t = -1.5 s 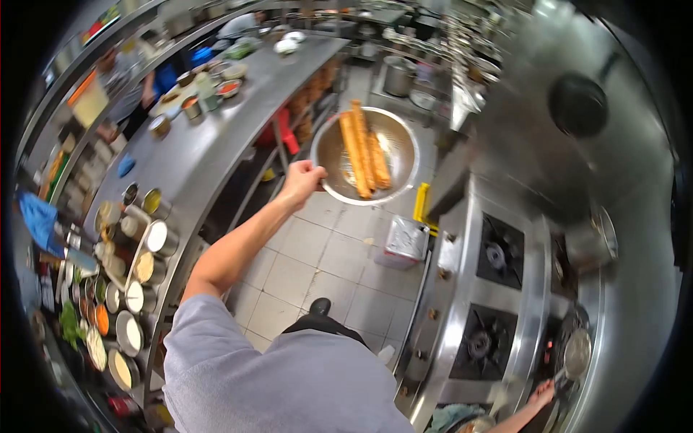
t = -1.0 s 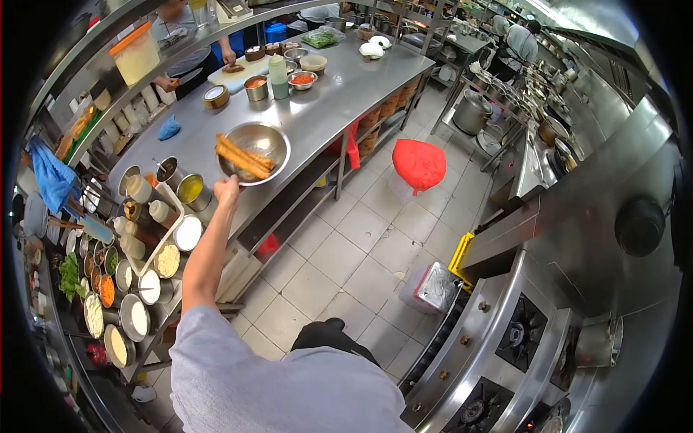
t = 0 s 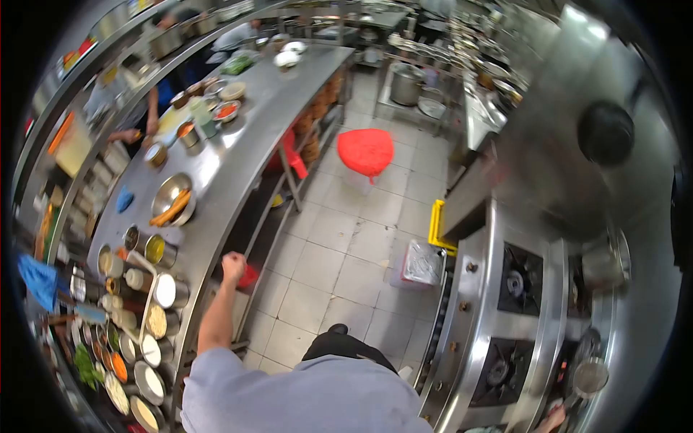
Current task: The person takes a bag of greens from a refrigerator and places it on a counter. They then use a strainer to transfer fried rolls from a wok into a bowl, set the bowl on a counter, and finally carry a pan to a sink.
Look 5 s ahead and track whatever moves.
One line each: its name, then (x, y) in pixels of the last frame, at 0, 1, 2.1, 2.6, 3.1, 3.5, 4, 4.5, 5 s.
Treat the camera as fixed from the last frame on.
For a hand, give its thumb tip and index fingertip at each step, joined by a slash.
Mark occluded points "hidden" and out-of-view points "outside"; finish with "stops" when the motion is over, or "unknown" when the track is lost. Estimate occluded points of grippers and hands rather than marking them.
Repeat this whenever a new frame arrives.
mesh strainer with wooden handle: (590, 377) (591, 394) (605, 382) (584, 395) (586, 375) (594, 367) (601, 398) (590, 374) (592, 368)
left hand: (240, 257)/(243, 262) (316, 342)/(314, 342) (327, 340)/(326, 340) (314, 348)/(312, 349) (314, 342)/(312, 343) (323, 340)/(321, 341) (312, 346)/(310, 347) (312, 348)/(310, 349) (329, 347)/(326, 348)
right hand: (565, 401)/(562, 403) (562, 421)/(558, 422) (566, 424)/(564, 424) (561, 430)/(558, 430) (563, 419)/(559, 417) (565, 408)/(562, 407) (567, 428)/(565, 429) (564, 405)/(562, 404) (562, 409)/(559, 408)

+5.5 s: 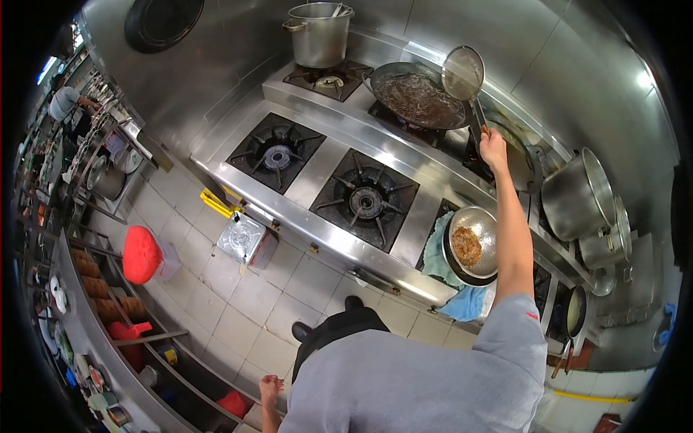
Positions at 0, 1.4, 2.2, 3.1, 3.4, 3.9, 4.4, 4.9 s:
mesh strainer with wooden handle: (462, 73) (420, 87) (437, 93) (428, 91) (448, 74) stops
left hand: (274, 377)/(276, 378) (269, 378)/(271, 379) (278, 386)/(280, 387) (335, 274)/(336, 275) (349, 269)/(351, 271) stops
right hand: (483, 135)/(485, 135) (449, 145)/(446, 150) (454, 138)/(452, 139) (462, 145)/(456, 147) (470, 133)/(464, 135) stops

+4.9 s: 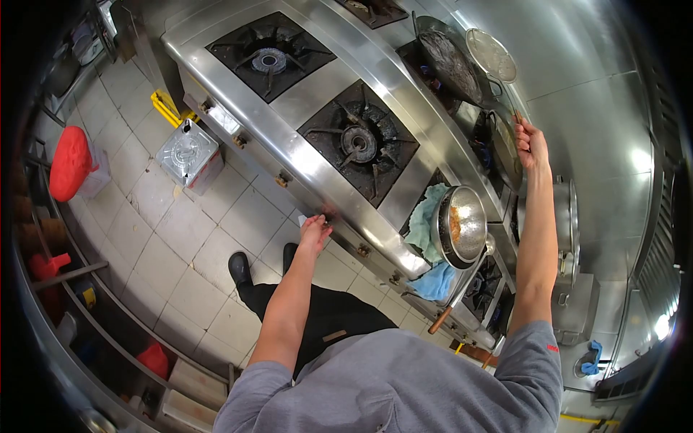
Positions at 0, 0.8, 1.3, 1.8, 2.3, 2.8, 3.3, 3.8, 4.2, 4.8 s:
mesh strainer with wooden handle: (492, 55) (478, 64) (516, 198) (484, 224) (479, 222) (476, 213) stops
left hand: (324, 216)/(321, 216) (288, 237)/(287, 237) (184, 315)/(183, 317) (224, 218)/(223, 219) (201, 286)/(201, 289) (230, 259)/(229, 261) (338, 322)/(333, 323) (448, 389)/(446, 387) (442, 411)/(440, 410) outside
right hand: (524, 118)/(516, 118) (517, 127)/(512, 125) (473, 301)/(477, 294) (441, 328)/(454, 322) (442, 314)/(445, 312) (450, 305)/(445, 303) (449, 344)/(455, 342) (419, 418)/(414, 418) (401, 432)/(397, 432) outside

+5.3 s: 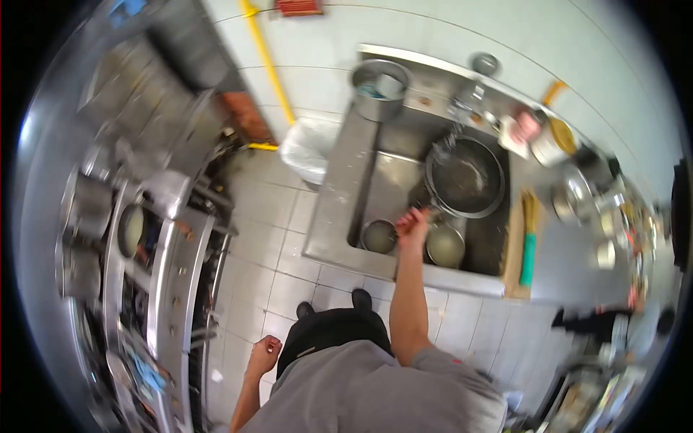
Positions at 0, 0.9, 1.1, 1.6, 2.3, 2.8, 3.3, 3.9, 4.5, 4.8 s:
black frying pan with wooden handle: (466, 175) (460, 189) (454, 192) (294, 163) (70, 187) (43, 233) (43, 247) (42, 251) (38, 250) (39, 243)
left hand: (280, 345)/(279, 344) (257, 384)/(258, 385) (248, 388)/(250, 388) (237, 411)/(241, 413) (227, 399)/(229, 399) (201, 383)/(203, 383) (205, 380)/(207, 379) (201, 377)/(203, 375) (199, 379)/(201, 378) (196, 381)/(198, 380)
right hand: (413, 208)/(412, 212) (423, 237)/(425, 251) (398, 251)/(399, 266) (182, 268)/(194, 289) (55, 238)/(56, 242) (42, 246)/(43, 248) (43, 252)/(43, 254) (44, 257)/(45, 254) (40, 250)/(41, 250) (39, 238)/(40, 239)

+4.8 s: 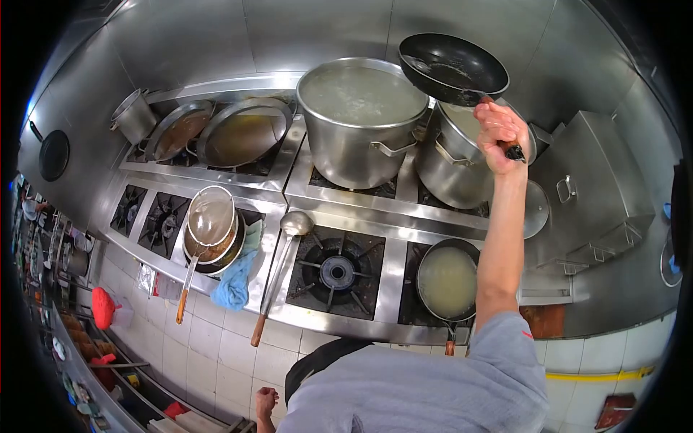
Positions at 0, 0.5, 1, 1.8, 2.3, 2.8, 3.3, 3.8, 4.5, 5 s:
black frying pan with wooden handle: (454, 68) (508, 113) (533, 111) (155, 383) (118, 410) (194, 362) (208, 321) (238, 277) (249, 256) (242, 265)
left hand: (273, 391)/(275, 392) (273, 402)/(275, 402) (270, 402)/(271, 402) outside outside outside (231, 391)/(232, 390) (229, 372)/(227, 371) (233, 369)/(230, 368) (235, 366)/(233, 364)
right hand: (496, 103)/(497, 108) (524, 163)/(527, 165) (513, 187)/(519, 185) (310, 358)/(314, 353) (186, 405)/(185, 399) (249, 362)/(247, 357) (253, 322)/(253, 318) (269, 278)/(273, 273) (281, 267)/(289, 261) (273, 270)/(279, 270)

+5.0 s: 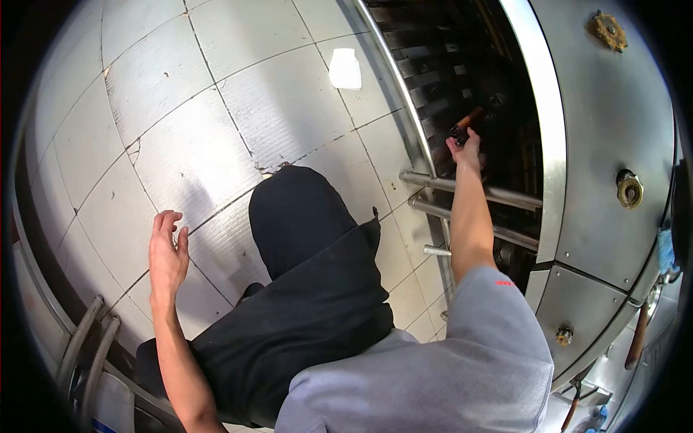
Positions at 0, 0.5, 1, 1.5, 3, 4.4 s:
left hand: (184, 229)/(179, 217) (197, 231)/(196, 221) (205, 242)/(208, 233) (211, 259)/(215, 250) (204, 252)/(210, 243) outside/(243, 425)
right hand: (467, 125)/(461, 132) (457, 119)/(444, 116) (459, 122)/(451, 115) (448, 123)/(443, 117) (425, 142)/(424, 138) (445, 326)/(447, 325)

